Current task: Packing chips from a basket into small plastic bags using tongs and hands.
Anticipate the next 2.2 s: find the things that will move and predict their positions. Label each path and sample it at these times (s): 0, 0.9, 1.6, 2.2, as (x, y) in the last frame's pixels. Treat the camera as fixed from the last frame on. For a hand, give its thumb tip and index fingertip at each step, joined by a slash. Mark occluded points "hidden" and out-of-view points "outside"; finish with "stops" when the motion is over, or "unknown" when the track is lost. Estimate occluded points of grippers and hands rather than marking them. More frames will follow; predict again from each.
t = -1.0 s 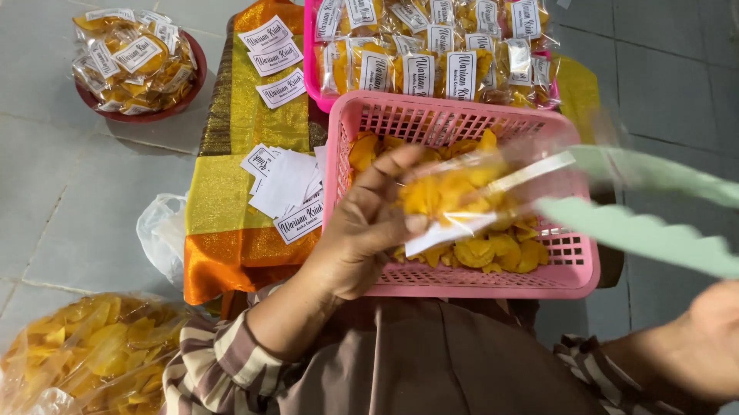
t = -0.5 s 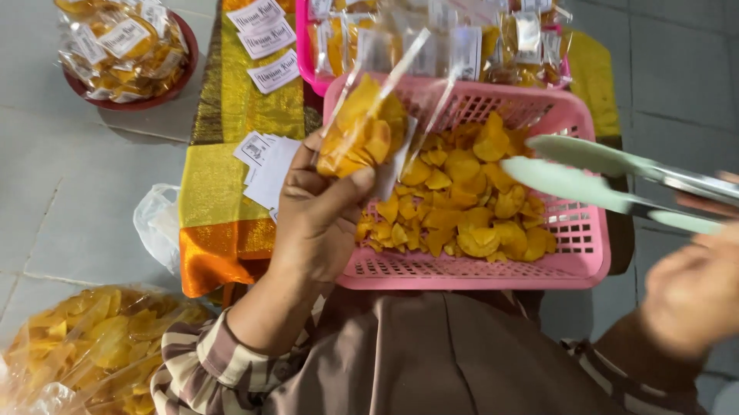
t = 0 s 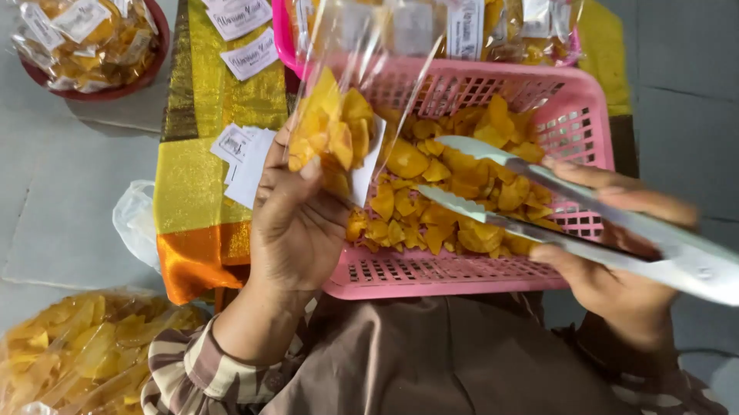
metal tongs with mint green tips: (589, 221) (547, 173) (530, 82) (496, 66)
left hand: (320, 174)/(302, 110) (308, 168)/(307, 121) stops
right hand: (534, 256)/(610, 194) (533, 199)/(597, 145) (541, 50)/(537, 70) (466, 65)/(467, 81)

